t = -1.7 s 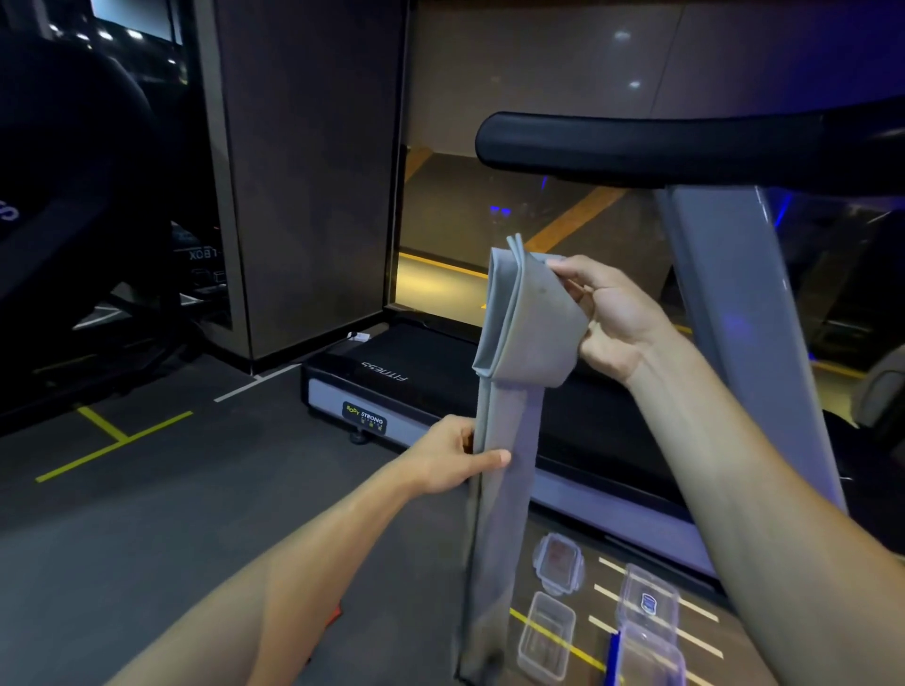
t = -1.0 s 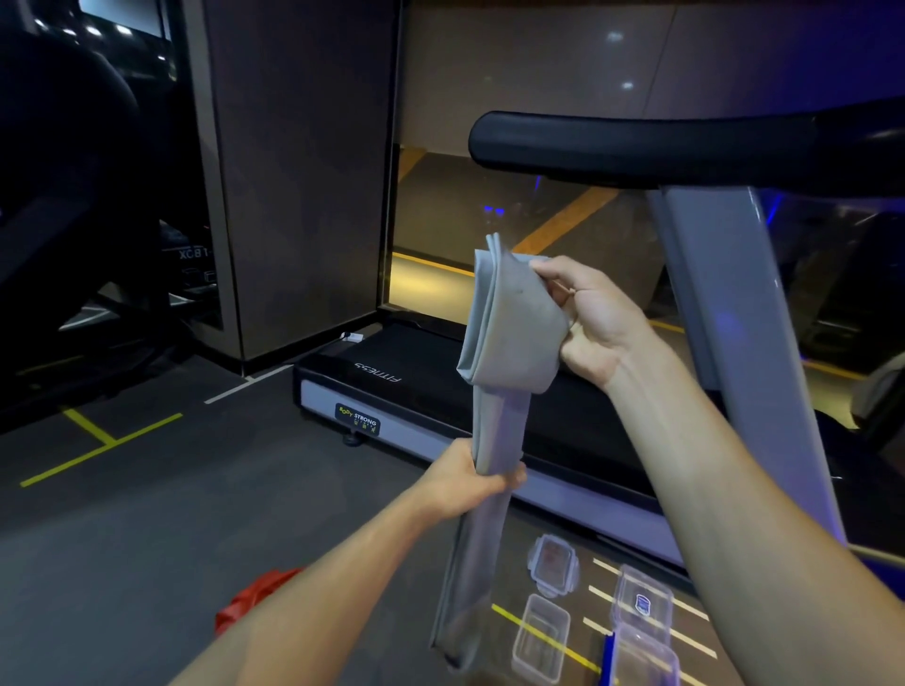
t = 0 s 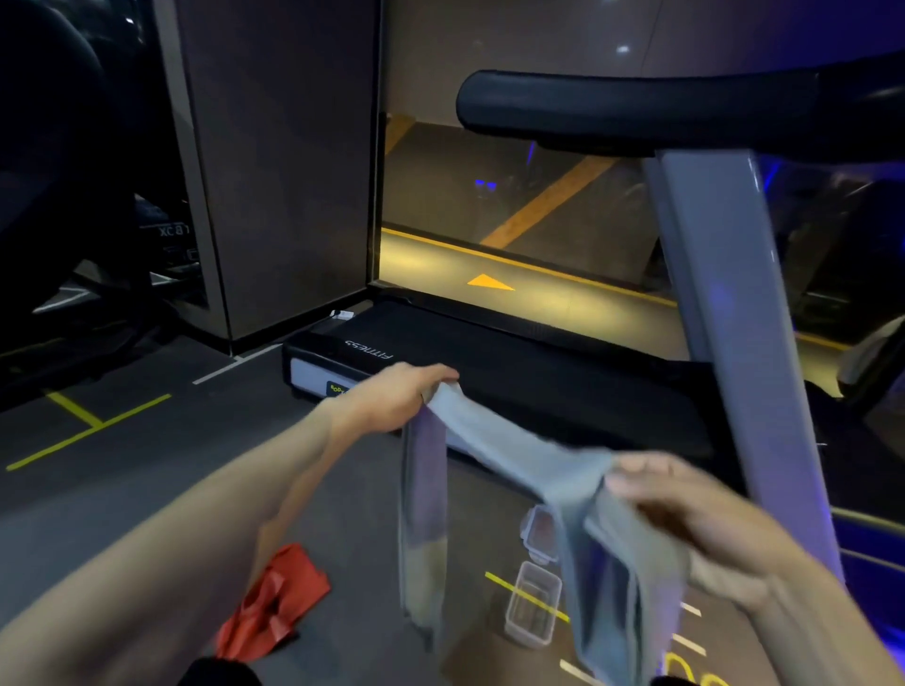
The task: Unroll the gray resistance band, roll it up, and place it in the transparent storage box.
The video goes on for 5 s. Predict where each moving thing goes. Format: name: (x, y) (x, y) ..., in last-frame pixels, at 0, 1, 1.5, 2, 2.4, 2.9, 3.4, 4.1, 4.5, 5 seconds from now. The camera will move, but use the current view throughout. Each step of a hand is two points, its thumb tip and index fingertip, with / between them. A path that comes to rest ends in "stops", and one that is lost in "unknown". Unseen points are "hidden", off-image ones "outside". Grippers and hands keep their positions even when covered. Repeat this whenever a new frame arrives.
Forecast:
gray resistance band: (544, 467) (440, 478) (417, 457) (408, 429) (418, 424) (439, 392) (448, 404) (470, 447) (452, 493) (435, 469)
left hand: (410, 392)/(453, 373) (406, 416)/(429, 409) (386, 416)/(419, 397) (393, 447)/(399, 438) (404, 481)/(396, 484) (379, 501)/(386, 506) (422, 515)/(424, 483) (393, 449)/(408, 439) (376, 421)/(409, 404) (419, 437)/(433, 418)
right hand: (598, 505)/(569, 501) (442, 396)/(423, 419) (419, 398)/(408, 411) (400, 351)/(397, 363) (424, 325)/(420, 338) (452, 287)/(444, 302) (457, 313)/(447, 326) (482, 375)/(473, 390) (452, 447)/(451, 460) (430, 411)/(424, 432)

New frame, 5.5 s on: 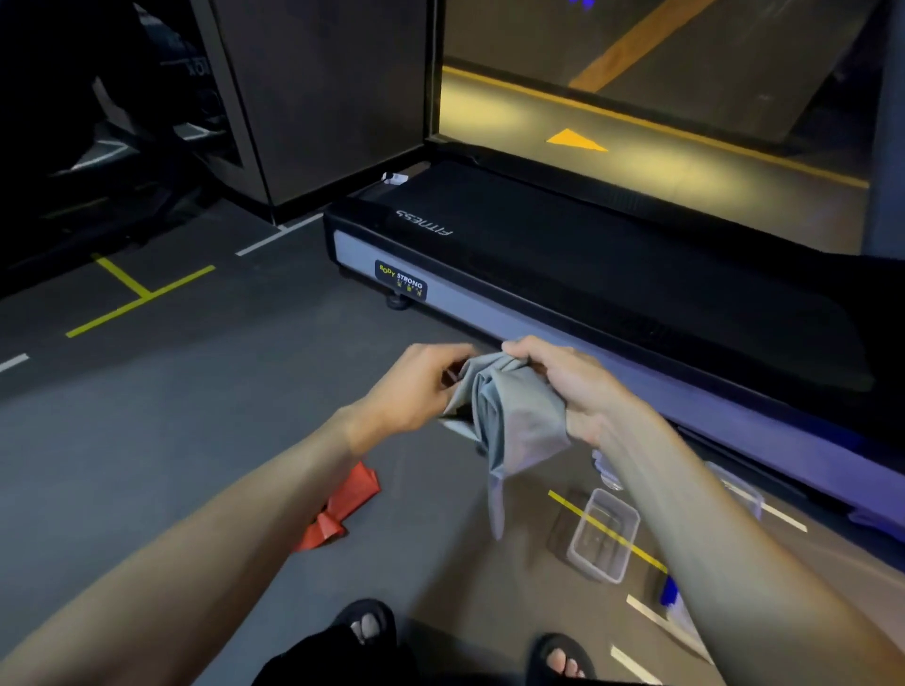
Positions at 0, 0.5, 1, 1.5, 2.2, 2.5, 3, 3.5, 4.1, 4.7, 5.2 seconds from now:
gray resistance band: (509, 410) (497, 432) (491, 466) (492, 471) (489, 471) (482, 469) (467, 471) (462, 476) (458, 475) (461, 461) (453, 429)
left hand: (474, 380)/(477, 374) (449, 392)/(452, 395) (444, 430)/(446, 431) (447, 435)/(455, 430) (439, 430)/(442, 426) (442, 428)/(441, 429) (431, 401)/(441, 409) (437, 428)/(440, 429) (428, 424)/(430, 425) (433, 403)/(441, 403) (433, 365)/(441, 358)
right hand: (499, 352)/(500, 365) (492, 396)/(494, 401) (500, 433)/(495, 452) (505, 435)/(499, 451) (503, 446)/(501, 453) (494, 439)/(486, 448) (478, 453)/(471, 463) (469, 452)/(464, 461) (466, 451)/(463, 460) (467, 442)/(469, 454) (451, 402)/(451, 413)

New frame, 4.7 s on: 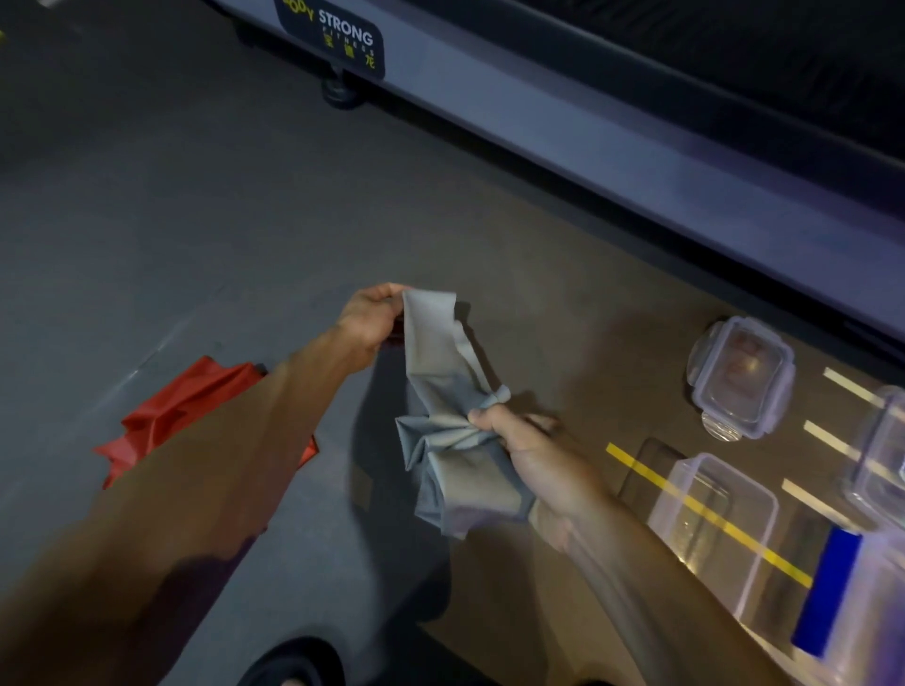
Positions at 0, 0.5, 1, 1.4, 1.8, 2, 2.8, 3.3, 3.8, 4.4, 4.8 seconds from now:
gray resistance band: (452, 424) (438, 358) (444, 376) (448, 380) (453, 381) (453, 384) (461, 412) (473, 455) (470, 462) (447, 361) (448, 365)
left hand: (404, 297)/(419, 298) (402, 221)/(418, 204) (417, 289)/(414, 303) (442, 300)/(434, 285) (443, 320)/(432, 311) (440, 326)/(447, 317) (416, 330)/(437, 310) (432, 401)/(460, 388) (451, 457)/(445, 437) (385, 376)/(404, 343) (413, 334)/(426, 313)
right hand: (462, 414)/(468, 425) (433, 307)/(436, 321) (438, 343)/(451, 358) (448, 349)/(459, 365) (448, 355)/(461, 368) (451, 351)/(463, 368) (468, 392)/(464, 425) (491, 441)/(476, 464) (492, 442)/(488, 473) (443, 283)/(455, 302) (449, 282)/(456, 304)

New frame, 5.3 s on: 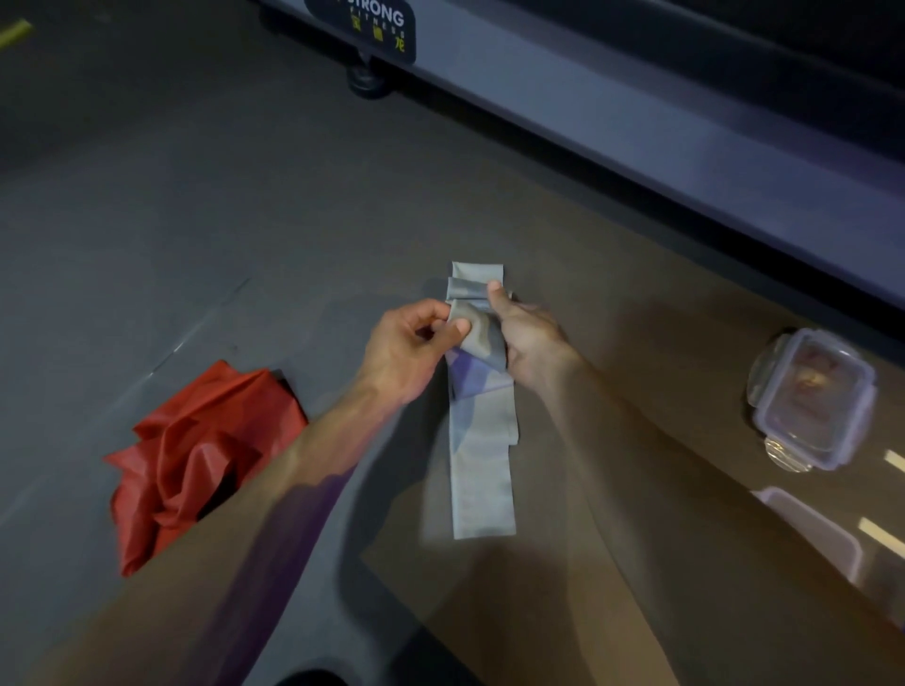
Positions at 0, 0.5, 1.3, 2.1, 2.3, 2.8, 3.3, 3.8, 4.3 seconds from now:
gray resistance band: (479, 382) (487, 394) (529, 490) (523, 530) (516, 525) (503, 522) (507, 512) (510, 527) (508, 518)
left hand: (462, 324)/(464, 331) (481, 359)/(480, 364) (538, 509)/(534, 516) (517, 528)/(530, 531) (504, 527)/(513, 505) (483, 543)/(494, 514) (483, 529)/(492, 532) (493, 552)/(506, 548) (502, 566)/(521, 558)
right hand: (478, 282)/(475, 310) (518, 311)/(508, 322) (607, 514)/(610, 480) (604, 529)/(608, 506) (593, 525)/(595, 502) (585, 528)/(575, 508) (585, 542)/(574, 517) (588, 573)/(589, 546) (581, 564)/(576, 560)

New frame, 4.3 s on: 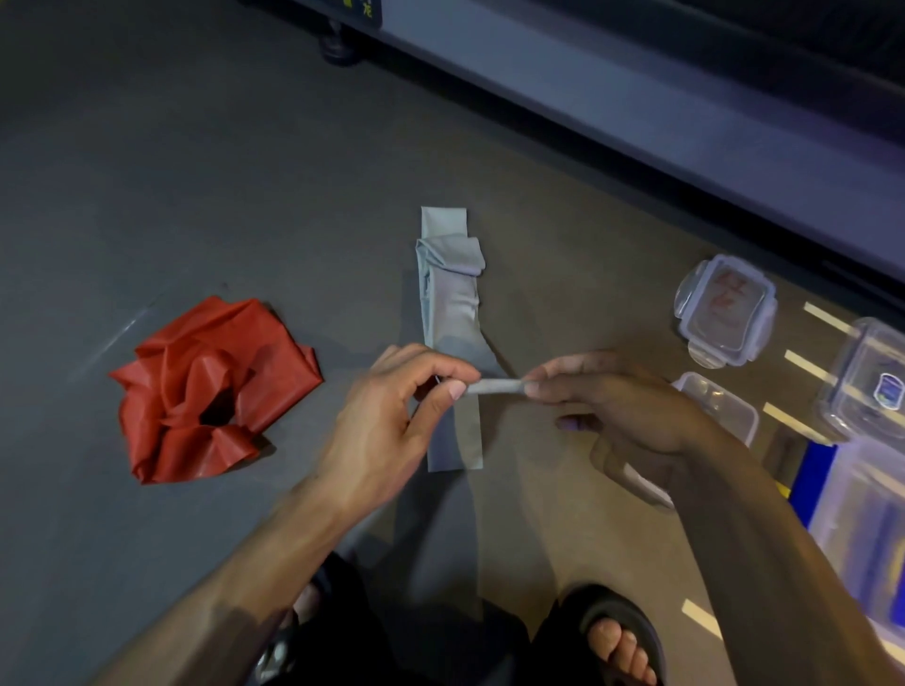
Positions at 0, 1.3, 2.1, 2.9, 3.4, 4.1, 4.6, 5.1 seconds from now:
left hand: (459, 378)/(474, 377) (469, 386)/(476, 382) (476, 391)/(478, 377) (468, 358)/(472, 368) (463, 322)/(473, 327) (463, 333)/(467, 316) (508, 279)/(503, 287) unknown
right hand: (521, 386)/(517, 383) (479, 401)/(473, 383) (496, 398)/(505, 410) (513, 377)/(513, 377) (515, 343)/(504, 349) (502, 331)/(497, 342) (552, 300)/(582, 342) unknown

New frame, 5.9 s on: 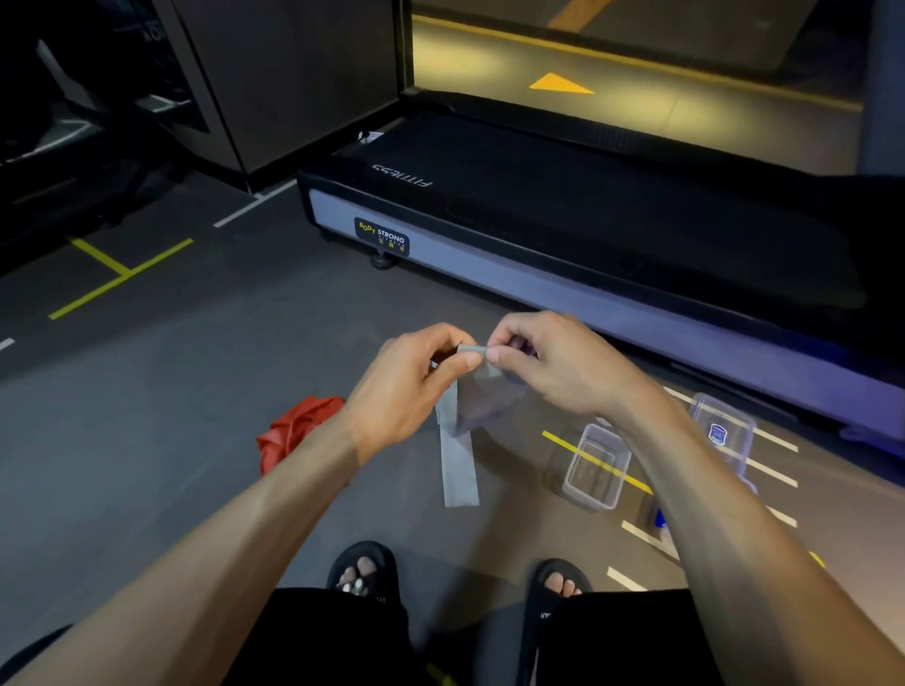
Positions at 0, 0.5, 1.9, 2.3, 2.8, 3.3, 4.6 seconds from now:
gray resistance band: (467, 403) (450, 410) (472, 388) stops
left hand: (475, 353)/(475, 361) (446, 354)/(451, 362) (484, 326)/(487, 323) (485, 322)/(492, 328) (487, 331)/(492, 337) (495, 331)/(499, 344) (499, 342)/(509, 315)
right hand: (489, 352)/(494, 363) (475, 368)/(474, 366) (514, 332)/(508, 330) (523, 331)/(527, 338) (533, 330)/(538, 337) (512, 329)/(511, 336) (515, 338)/(518, 349)

